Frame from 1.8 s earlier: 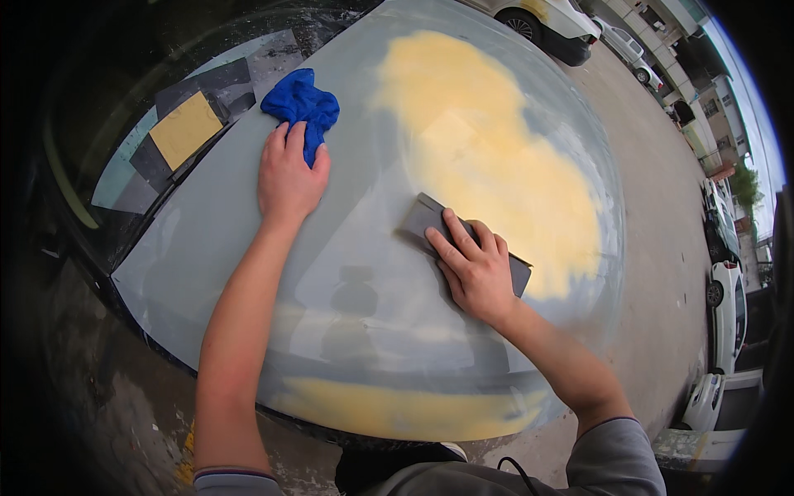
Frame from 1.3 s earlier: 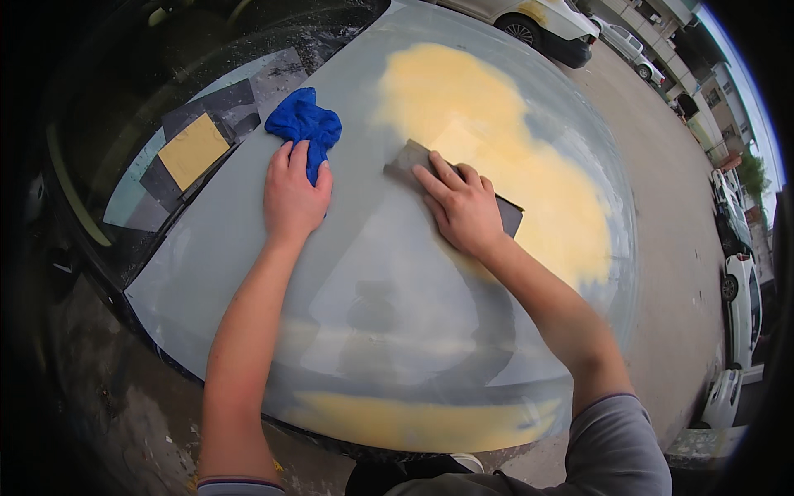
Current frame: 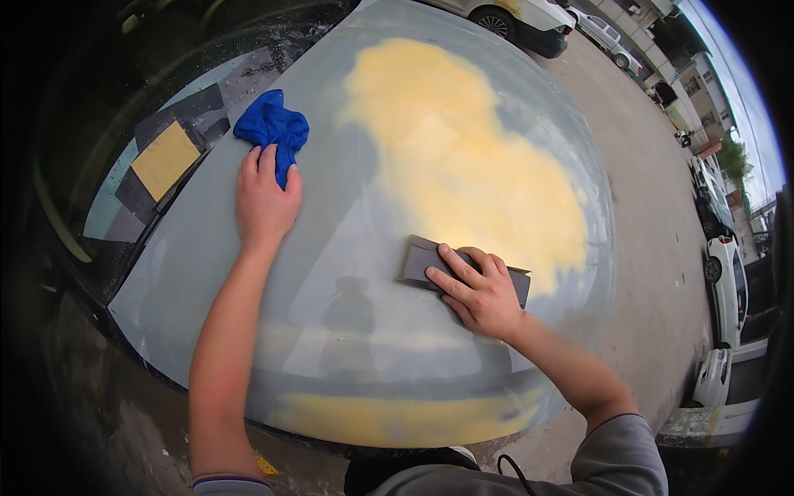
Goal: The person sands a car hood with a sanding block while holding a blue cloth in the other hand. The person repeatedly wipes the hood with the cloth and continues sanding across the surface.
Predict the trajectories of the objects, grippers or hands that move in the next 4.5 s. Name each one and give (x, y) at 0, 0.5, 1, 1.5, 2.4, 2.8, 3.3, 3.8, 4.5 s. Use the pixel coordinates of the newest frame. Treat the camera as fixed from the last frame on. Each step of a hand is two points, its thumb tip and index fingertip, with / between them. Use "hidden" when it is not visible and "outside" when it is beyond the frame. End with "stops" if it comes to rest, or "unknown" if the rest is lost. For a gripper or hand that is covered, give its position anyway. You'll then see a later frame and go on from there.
blue cloth: (273, 130) (272, 132) (283, 128) (295, 121) (281, 134) (434, 143) (303, 172) (286, 180) (302, 172)
dark gray sanding block: (465, 273) (469, 233) (497, 162) (515, 129) (476, 235) (477, 262) (472, 234) (455, 202) (456, 136)
left hand: (288, 170)/(269, 148) (278, 167)/(265, 146) (291, 164)/(276, 141) (299, 162)/(283, 139) (314, 136)/(292, 109) (449, 140)/(445, 119) (320, 170)/(303, 144) (308, 178)/(283, 156) (319, 171)/(296, 153)
right hand: (442, 282)/(424, 256) (443, 242)/(436, 214) (478, 172)/(474, 144) (492, 132)/(492, 110) (455, 240)/(443, 211) (448, 256)/(437, 234) (443, 232)/(436, 207) (429, 204)/(420, 180) (424, 138)/(420, 117)

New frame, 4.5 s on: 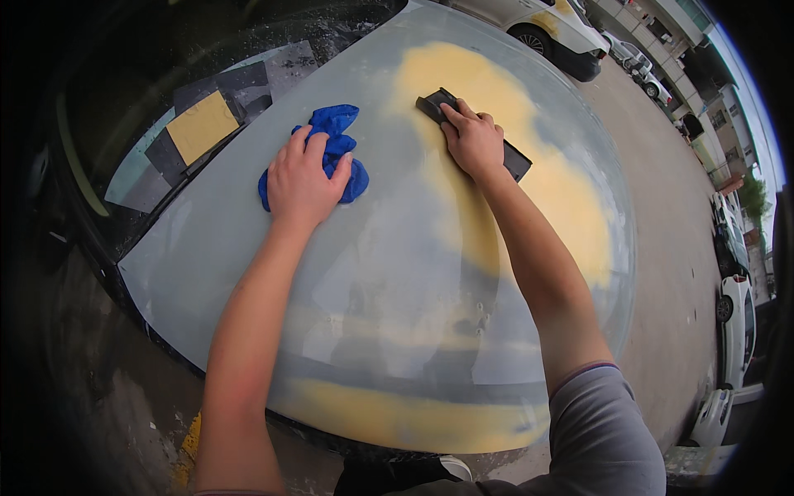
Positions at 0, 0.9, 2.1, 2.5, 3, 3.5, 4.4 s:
blue cloth: (321, 159) (305, 166) (308, 161) (299, 165) (294, 165) (302, 163) (311, 158)
dark gray sanding block: (473, 135) (469, 211) (461, 136) (470, 255) (463, 227) (453, 153) (460, 127)
left hand: (338, 159)/(316, 140) (323, 165)/(302, 145) (336, 162)/(315, 143) (317, 167)/(296, 149) (314, 166)/(295, 148) (319, 161)/(300, 144) (333, 159)/(312, 140)
right hand: (442, 136)/(439, 116) (436, 208)/(426, 182) (442, 138)/(435, 117) (444, 258)/(431, 225) (444, 235)/(434, 199) (432, 154)/(432, 127) (440, 130)/(436, 104)

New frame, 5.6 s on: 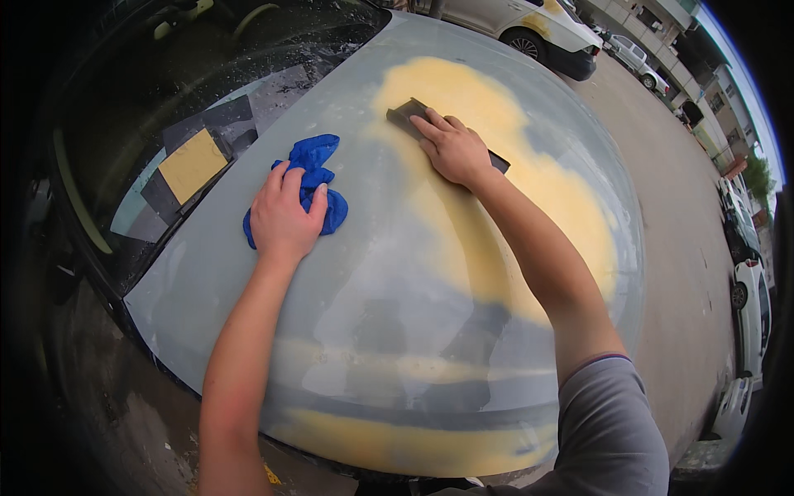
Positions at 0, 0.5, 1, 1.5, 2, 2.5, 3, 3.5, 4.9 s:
blue cloth: (301, 190) (294, 195) (308, 222) (310, 226) (307, 225) (316, 219) (328, 214) (414, 174) (367, 175)
dark gray sanding block: (448, 139) (450, 192) (478, 281) (517, 304) (516, 254) (519, 197) (546, 174) (569, 202) (546, 153)
left hand: (315, 188)/(295, 172) (312, 192)/(290, 176) (333, 215)/(306, 203) (333, 221)/(308, 208) (328, 220)/(303, 207) (332, 217)/(307, 204) (348, 215)/(320, 186) (418, 184)/(398, 159) (384, 190)/(342, 162)
right hand: (423, 150)/(415, 125) (434, 201)/(415, 173) (462, 284)/(441, 266) (494, 310)/(479, 286) (500, 265)/(490, 238) (502, 209)/(495, 182) (527, 176)/(519, 154) (546, 208)/(539, 184) (528, 147)/(524, 126)

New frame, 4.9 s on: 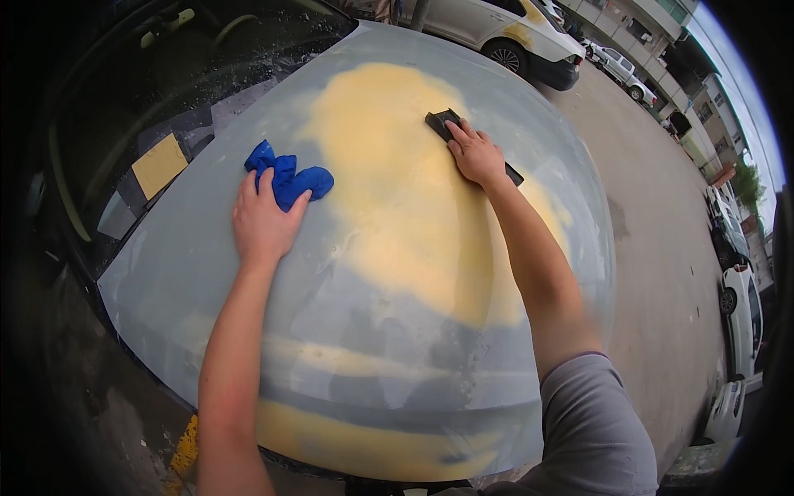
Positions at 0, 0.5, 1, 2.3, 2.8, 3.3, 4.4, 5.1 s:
blue cloth: (285, 179) (282, 183) (275, 185) (262, 191) (273, 186) (276, 184) hidden (266, 187)
dark gray sanding block: (474, 149) (471, 159) (454, 169) (444, 200) (471, 168) (481, 160) (498, 166) (504, 172)
left hand: (300, 192)/(263, 167) (292, 197)/(257, 173) (288, 201)/(252, 176) (278, 204)/(244, 180) (285, 201)/(251, 176) (287, 198)/(253, 174) unknown
right hand: (453, 144)/(451, 124) (440, 159)/(438, 141) (425, 164)/(428, 148) (429, 206)/(424, 184) (449, 164)/(447, 148) (463, 156)/(459, 140) (476, 169)/(469, 154) (487, 177)/(483, 160)

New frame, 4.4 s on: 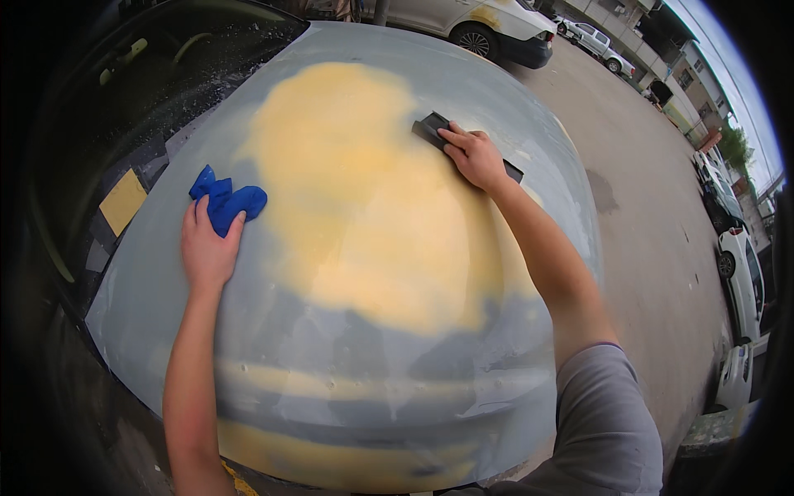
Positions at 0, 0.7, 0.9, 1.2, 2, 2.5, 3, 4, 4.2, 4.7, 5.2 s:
blue cloth: hidden (223, 202) (206, 215) (227, 201) (202, 212) (203, 212) (212, 204) (220, 200) (203, 212) (393, 169) (494, 187)
dark gray sanding block: (468, 151) (477, 158) (481, 269) (490, 148) (495, 295) (488, 247) (495, 204) (507, 184) (503, 297) (497, 304) (510, 269)
right hand: (444, 158)/(436, 141) (457, 164)/(451, 147) (461, 276)/(450, 255) (474, 148)/(467, 132) (479, 298)/(470, 278) (479, 256)/(469, 235) (481, 213)/(474, 191) (488, 192)/(482, 171) (486, 301)/(476, 284) (475, 310)/(468, 293) (494, 279)/(487, 261)

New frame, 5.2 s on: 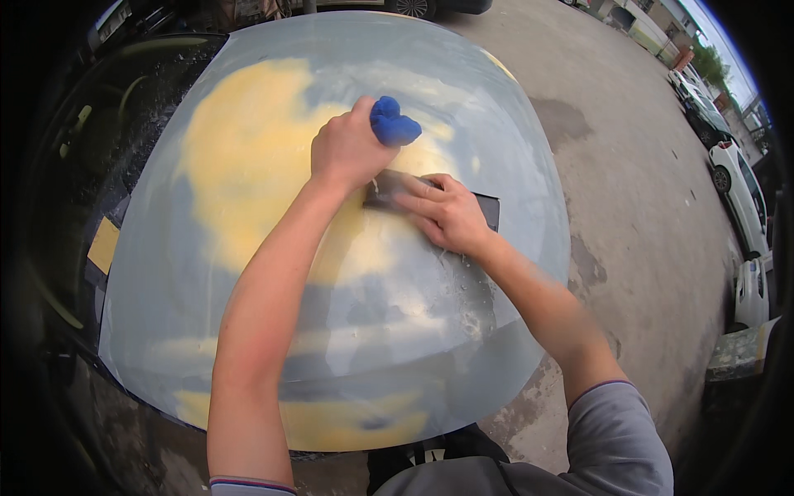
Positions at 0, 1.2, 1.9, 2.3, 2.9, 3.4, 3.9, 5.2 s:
blue cloth: (390, 124) (176, 213) (165, 229) (176, 211) (175, 214) (176, 215) (177, 211) hidden
dark gray sanding block: (433, 202) (399, 105) (391, 176) (430, 108) (422, 122) (417, 101) (389, 96) (334, 109)
left hand: (392, 136)/(371, 114) (189, 215)/(161, 212) (182, 229)/(155, 227) (189, 216)/(161, 213) stops
right hand: (419, 216)/(404, 198) (373, 110)/(367, 90) (375, 181)/(363, 151) (399, 110)/(399, 90) (397, 127)/(394, 104) (388, 101)/(387, 80) (360, 111)/(354, 90) (310, 115)/(307, 95)

